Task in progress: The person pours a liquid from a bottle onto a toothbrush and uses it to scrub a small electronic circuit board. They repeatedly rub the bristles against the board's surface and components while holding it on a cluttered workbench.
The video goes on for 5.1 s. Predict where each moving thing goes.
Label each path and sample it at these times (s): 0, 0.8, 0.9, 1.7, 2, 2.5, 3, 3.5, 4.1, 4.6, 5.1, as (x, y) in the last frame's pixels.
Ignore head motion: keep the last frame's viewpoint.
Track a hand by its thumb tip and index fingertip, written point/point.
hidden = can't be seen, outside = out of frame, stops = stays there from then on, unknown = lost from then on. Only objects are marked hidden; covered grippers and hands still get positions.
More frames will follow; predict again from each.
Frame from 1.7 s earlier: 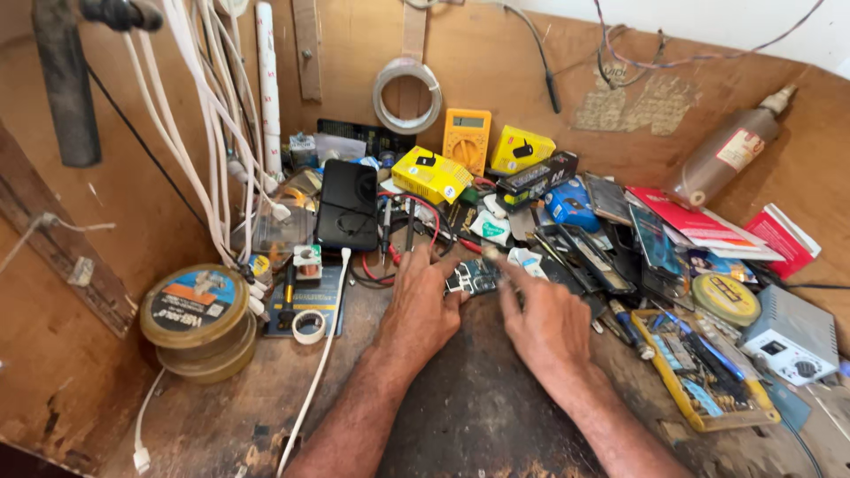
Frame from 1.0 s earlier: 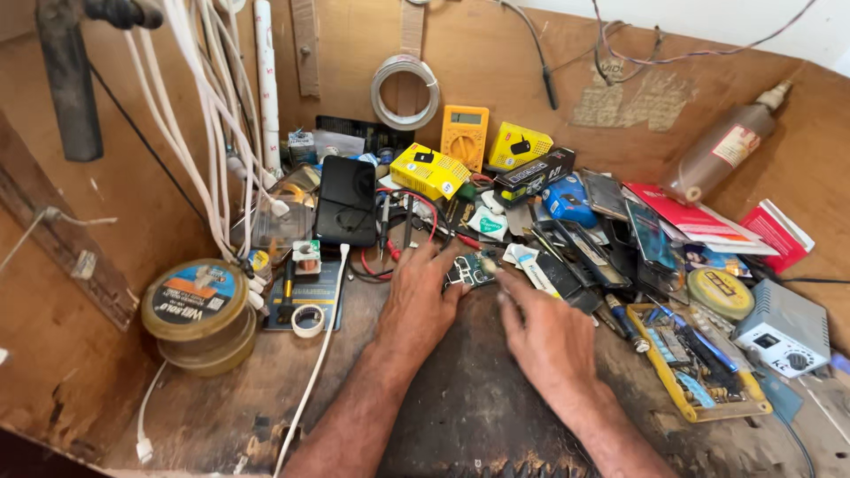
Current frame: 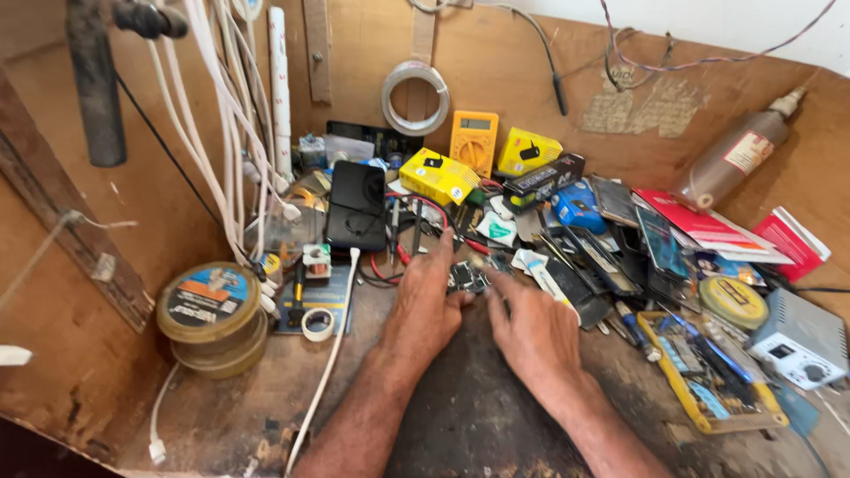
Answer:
green-handled toothbrush: (489, 280) (486, 303) (505, 302) (485, 301) (496, 298) (510, 287) (507, 278) (491, 272) (500, 276) (503, 278) (497, 301)
left hand: (465, 295)/(448, 227) (461, 296)/(440, 223) (461, 295)/(442, 221) (460, 289)/(443, 222) (463, 293)/(439, 224) (462, 290)/(443, 223) (461, 293)/(445, 233) (461, 295)/(445, 232) (455, 297)/(442, 231) (465, 300)/(433, 213) (469, 296)/(422, 203)
right hand: (491, 293)/(486, 272) (487, 318)/(480, 290) (505, 317)/(499, 292) (487, 318)/(482, 288) (501, 314)/(491, 282) (514, 310)/(508, 275) (507, 290)/(506, 269) (491, 291)/(487, 262) (499, 291)/(495, 265) (499, 287)/(499, 262) (496, 315)/(491, 283)

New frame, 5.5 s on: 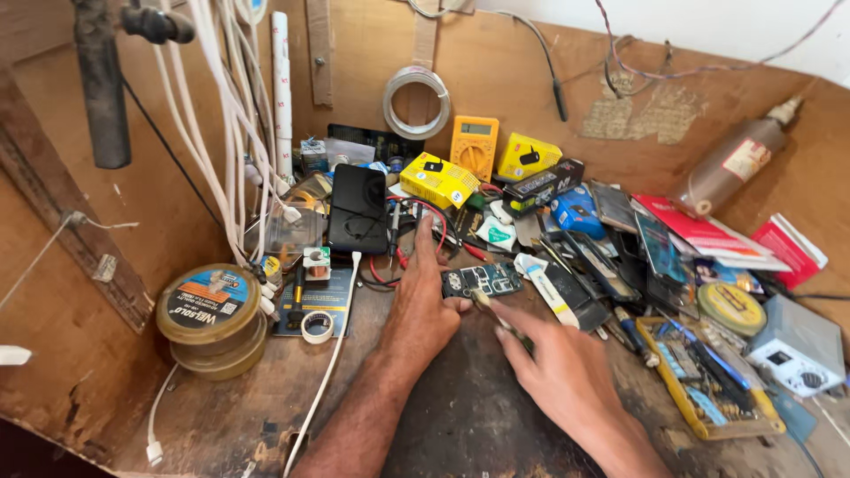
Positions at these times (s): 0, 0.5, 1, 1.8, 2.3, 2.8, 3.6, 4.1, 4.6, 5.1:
green-handled toothbrush: (499, 319) (491, 310) (495, 312) (508, 292) (488, 290) (490, 294) (488, 304) (513, 313) (508, 307) (511, 298)
left hand: (466, 307)/(423, 215) (469, 304)/(434, 220) (467, 302)/(433, 219) (466, 307)/(439, 227) (467, 306)/(438, 225) (466, 306)/(435, 222) (466, 308)/(440, 226) (465, 302)/(441, 226) (466, 302)/(441, 231) (466, 305)/(438, 233)
right hand: (503, 336)/(496, 303) (495, 326)/(489, 298) (498, 330)/(492, 296) (506, 307)/(506, 284) (488, 303)/(486, 277) (490, 309)/(485, 275) (489, 321)/(486, 293) (511, 325)/(509, 300) (508, 320)/(500, 297) (509, 308)/(505, 284)

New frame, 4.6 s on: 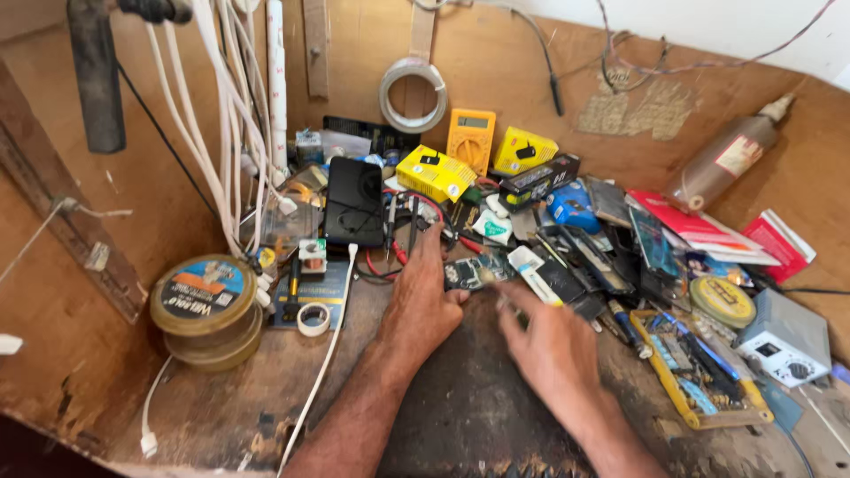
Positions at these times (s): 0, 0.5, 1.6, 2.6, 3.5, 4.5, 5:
small green circuit board: (477, 272) (467, 273) (464, 272) (474, 273) (479, 276) (476, 279) (456, 274)
green-handled toothbrush: (505, 297) (508, 289) (484, 280) (509, 274) (550, 257) (535, 274) (530, 259)
left hand: (463, 292)/(439, 221) (462, 295)/(436, 223) (463, 296)/(440, 222) (461, 295)/(441, 220) (477, 303)/(460, 244) (468, 305)/(464, 264) (462, 253)/(468, 256)
right hand: (504, 311)/(497, 287) (505, 299)/(502, 275) (485, 291)/(478, 264) (507, 287)/(506, 266) (540, 261)/(557, 243) (522, 279)/(550, 270) (531, 264)/(535, 257)

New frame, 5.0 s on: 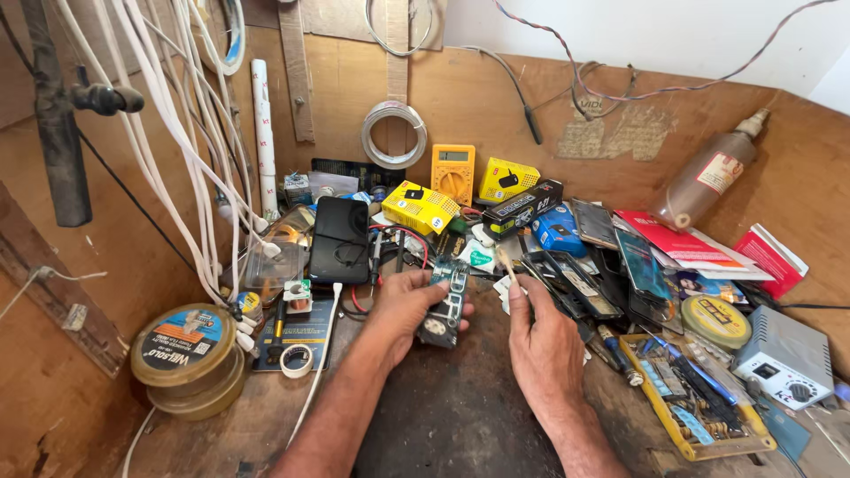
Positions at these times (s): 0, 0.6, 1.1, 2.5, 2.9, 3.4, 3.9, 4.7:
small green circuit board: (445, 303) (444, 311) (446, 311) (440, 310) (443, 311) (445, 316) stops
green-handled toothbrush: (514, 283) (467, 291) (478, 290) (473, 285) (472, 282) (468, 291) (476, 283) (491, 290)
left hand: (449, 282)/(456, 283) (443, 296)/(456, 271) (449, 290)/(453, 259) (442, 290)/(445, 260) (445, 292)/(449, 259) (448, 295)/(450, 262) (453, 300)/(460, 271) (456, 300)/(470, 287)
right hand: (515, 288)/(520, 280) (477, 312)/(464, 275) (496, 310)/(480, 282) (483, 302)/(473, 276) (487, 306)/(476, 280) (480, 306)/(461, 275) (485, 300)/(472, 271) (492, 291)/(483, 266)

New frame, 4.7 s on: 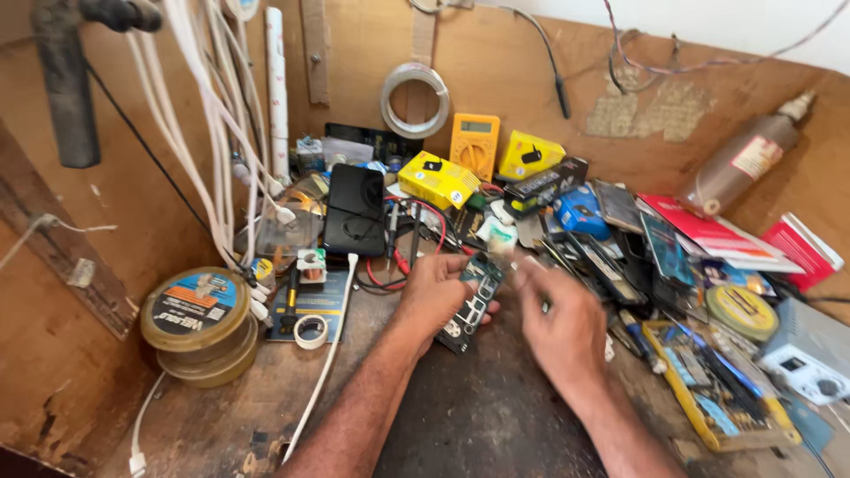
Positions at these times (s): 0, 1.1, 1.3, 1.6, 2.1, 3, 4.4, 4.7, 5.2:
small green circuit board: (470, 303) (465, 296) (464, 298) (467, 290) (484, 268) (479, 279) (500, 272) (496, 269) (491, 273)
green-handled toothbrush: (519, 275) (499, 272) (502, 276) (548, 268) (552, 260) (492, 280) (477, 272) (468, 273) (479, 288)
left hand: (478, 283)/(493, 271) (467, 274)/(471, 247) (470, 276)/(473, 254) (468, 266)/(463, 241) (468, 251)/(452, 231) (479, 287)/(476, 257) (479, 288)/(476, 267) (468, 286)/(462, 261) (472, 285)/(454, 246)
right hand: (520, 276)/(513, 249) (508, 291)/(501, 263) (509, 287)/(500, 260) (541, 268)/(543, 242) (551, 265)/(557, 248) (502, 296)/(490, 263) (490, 292)/(479, 263) (487, 296)/(471, 267) (491, 306)/(479, 280)

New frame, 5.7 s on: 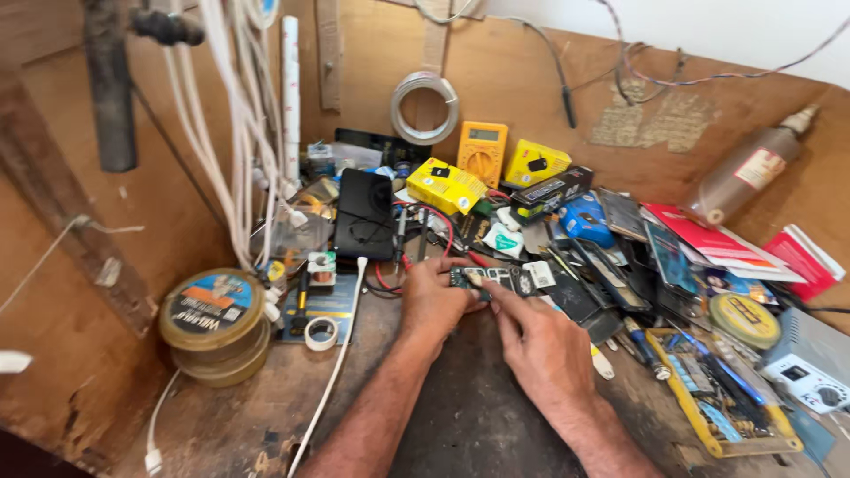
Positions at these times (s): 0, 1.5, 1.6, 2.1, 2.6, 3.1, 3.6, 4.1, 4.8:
green-handled toothbrush: (490, 295) (500, 285) (514, 280) (485, 290) (505, 287) (523, 274) (513, 275) (494, 287) (507, 281)
right hand: (499, 310)/(490, 286) (509, 302)/(498, 267) (519, 293)/(510, 267) (496, 305)/(484, 271) (514, 308)/(504, 281) (526, 285)/(520, 261) (517, 290)/(507, 256) (502, 303)/(492, 272) (512, 292)/(505, 261)

